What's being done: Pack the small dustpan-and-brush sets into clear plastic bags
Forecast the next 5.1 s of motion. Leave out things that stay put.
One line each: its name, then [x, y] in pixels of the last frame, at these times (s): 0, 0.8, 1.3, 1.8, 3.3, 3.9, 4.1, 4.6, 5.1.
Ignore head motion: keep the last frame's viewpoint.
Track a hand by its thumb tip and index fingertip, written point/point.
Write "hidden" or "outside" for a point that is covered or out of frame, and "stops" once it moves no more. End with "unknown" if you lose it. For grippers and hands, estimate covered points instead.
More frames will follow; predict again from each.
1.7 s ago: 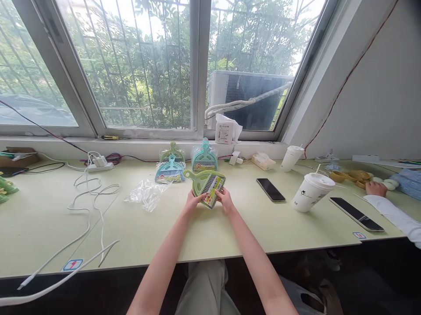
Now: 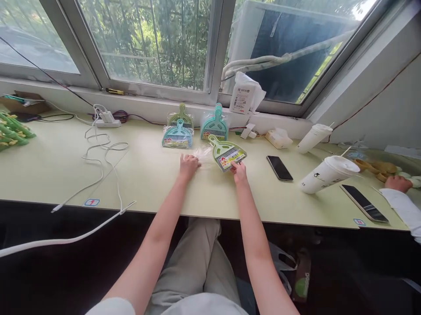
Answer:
green dustpan-and-brush set: [227, 154] [221, 159] [220, 157] [218, 159] [223, 147] [223, 148] [225, 150] [218, 147] [225, 147]
clear plastic bag: [201, 156] [187, 143] [189, 140] [197, 143] [221, 139] [224, 145] [225, 146] [218, 146] [224, 145]
left hand: [202, 164]/[202, 163] [190, 153]/[190, 153] [192, 152]/[191, 152] [196, 153]/[196, 154] [216, 159]/[219, 156] [224, 163]/[201, 145] [221, 163]/[220, 148] [223, 163]/[231, 161] [222, 164]/[231, 158]
right hand: [232, 161]/[234, 158] [227, 164]/[229, 160] [225, 163]/[227, 159] [223, 165]/[225, 161] [225, 158]/[227, 157] [225, 159]/[227, 158] [223, 160]/[226, 158] [222, 159]/[223, 158] [225, 159]/[228, 156]

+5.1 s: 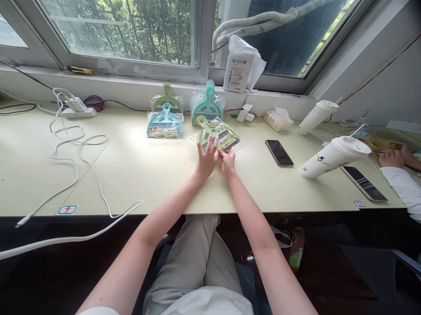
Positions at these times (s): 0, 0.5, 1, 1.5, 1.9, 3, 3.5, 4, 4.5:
green dustpan-and-brush set: [218, 135] [222, 135] [223, 136] [219, 136] [218, 139] [215, 139] [205, 141] [209, 148] [212, 136]
clear plastic bag: [216, 134] [221, 134] [223, 135] [219, 135] [218, 139] [215, 140] [205, 141] [209, 148] [212, 136]
left hand: [216, 155]/[225, 148] [214, 158]/[218, 144] [211, 145]/[193, 132] [211, 147]/[210, 141] [210, 150]/[207, 143] [209, 152]/[207, 142] [192, 150]/[194, 147] [199, 151]/[200, 147] [197, 143]/[192, 136]
right hand: [219, 149]/[222, 145] [222, 148]/[226, 145] [223, 148]/[227, 146] [221, 147]/[223, 145] [221, 148]/[222, 147] [220, 148]/[222, 146] [224, 147]/[220, 145] [221, 152]/[224, 144] [224, 148]/[231, 147]

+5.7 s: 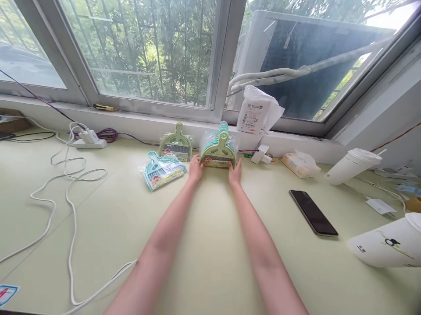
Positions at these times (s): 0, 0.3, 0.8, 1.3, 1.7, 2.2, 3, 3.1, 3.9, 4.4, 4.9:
green dustpan-and-brush set: [219, 152] [217, 151] [218, 168] [215, 156] stops
clear plastic bag: [219, 152] [217, 151] [218, 168] [215, 156] stops
teal dustpan: [163, 170] [163, 170] [147, 200] [142, 211] [146, 206] [145, 208] [213, 203] [212, 204] [214, 201] [216, 209] [211, 222]
teal hand brush: [163, 171] [163, 171] [147, 200] [141, 212] [144, 208] [142, 210] [214, 209] [212, 211] [217, 209] [220, 221] [218, 237]
colorful paper label: [167, 179] [167, 179] [162, 208] [158, 220] [161, 216] [160, 219] [214, 217] [214, 217] [225, 212] [224, 215] [223, 222]
clear plastic bag: [163, 171] [163, 171] [148, 201] [143, 211] [146, 206] [145, 208] [213, 205] [211, 207] [213, 204] [214, 209] [204, 196]
left hand: [203, 163]/[199, 155] [201, 167]/[197, 153] [164, 206]/[165, 197] [158, 222]/[165, 208] [158, 221]/[164, 206] [157, 221]/[163, 206] [199, 197]/[191, 188] [201, 200]/[196, 191] [198, 201]/[200, 190] [191, 192]/[194, 193] [190, 193]/[185, 185]
right hand: [230, 162]/[240, 158] [230, 165]/[244, 159] [219, 192]/[222, 177] [222, 167]/[223, 154] [225, 161]/[224, 153] [228, 171]/[226, 167] [235, 206]/[235, 196] [235, 206]/[235, 195] [229, 210]/[229, 207] [228, 216]/[230, 211] [228, 223]/[228, 215]

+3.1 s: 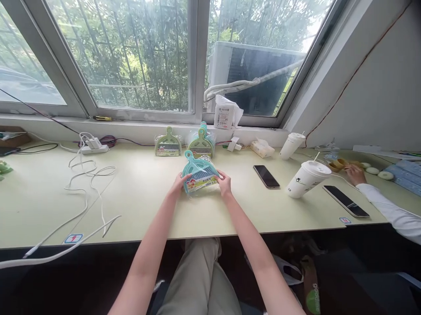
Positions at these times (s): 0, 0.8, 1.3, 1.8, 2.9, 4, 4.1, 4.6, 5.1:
teal dustpan: [199, 173] [199, 170] [201, 175] [199, 181] [206, 170] [192, 173] [191, 174] stops
teal hand brush: [199, 174] [201, 170] [203, 176] [200, 181] [206, 171] [226, 180] [228, 190] [225, 186] [244, 185]
colorful paper label: [201, 182] [207, 177] [207, 179] [206, 182] [211, 176] [271, 183] stops
clear plastic bag: [199, 175] [199, 172] [200, 175] [193, 168] [140, 173] stops
left hand: [192, 173]/[188, 171] [190, 173]/[190, 169] [185, 169]/[187, 171] [184, 168]/[180, 165] [199, 174]/[204, 176] [184, 173]/[184, 176] [181, 176]/[179, 177] [178, 173]/[178, 173] [182, 176]/[178, 171]
right hand: [214, 175]/[215, 170] [210, 177]/[211, 177] [209, 179]/[211, 178] [209, 182]/[210, 179] [213, 177]/[214, 179] [232, 170]/[227, 175] [230, 175]/[230, 179] [224, 180]/[226, 176] [239, 180]/[238, 176]

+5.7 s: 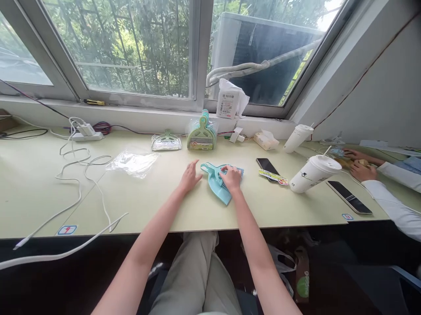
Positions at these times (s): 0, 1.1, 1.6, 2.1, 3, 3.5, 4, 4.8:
teal dustpan: [219, 186] [217, 180] [209, 173] [196, 168] stops
teal hand brush: [224, 176] [215, 180] [207, 173] [196, 168] stops
colorful paper label: [273, 177] [273, 177] [273, 177] [273, 177] [277, 179] [233, 190] [236, 192] [215, 175]
left hand: [203, 174]/[201, 160] [201, 175]/[205, 172] [202, 174]/[199, 163] [189, 169]/[184, 161] [185, 165]/[182, 163] [190, 167]/[187, 162] stops
right hand: [222, 173]/[222, 171] [209, 175]/[209, 172] [212, 163]/[209, 158] [241, 181]/[240, 174] [249, 179]/[253, 171] [231, 192]/[230, 189] [242, 197]/[245, 187] [213, 176]/[212, 174]

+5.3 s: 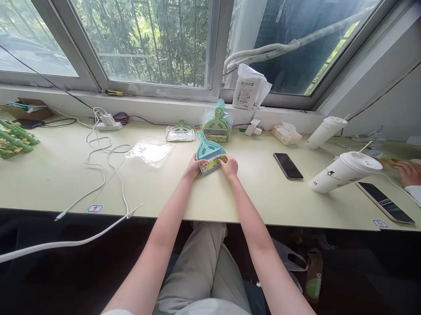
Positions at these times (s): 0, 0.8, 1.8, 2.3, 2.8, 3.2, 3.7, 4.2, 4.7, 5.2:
teal dustpan: [210, 155] [212, 153] [213, 152] [214, 150] [218, 154] [215, 161] [210, 162] [214, 156] [215, 150] [220, 147]
teal hand brush: [210, 156] [212, 153] [213, 152] [214, 150] [218, 154] [215, 161] [210, 162] [214, 156] [215, 150] [220, 147]
colorful paper label: [212, 164] [213, 160] [217, 159] [220, 157] [223, 160] [221, 162] [216, 164] [218, 161] [220, 158] [224, 156]
clear plastic bag: [149, 152] [149, 152] [149, 152] [149, 152] [180, 154] [179, 160] [182, 153] [199, 142] [214, 134] [218, 135]
left hand: [208, 160]/[203, 151] [207, 156]/[203, 148] [210, 161]/[208, 149] [182, 158]/[172, 147] [190, 159]/[192, 154] [192, 159]/[194, 155] [191, 156]/[192, 153] [202, 153]/[194, 142] [207, 157]/[208, 154] [213, 160]/[214, 154]

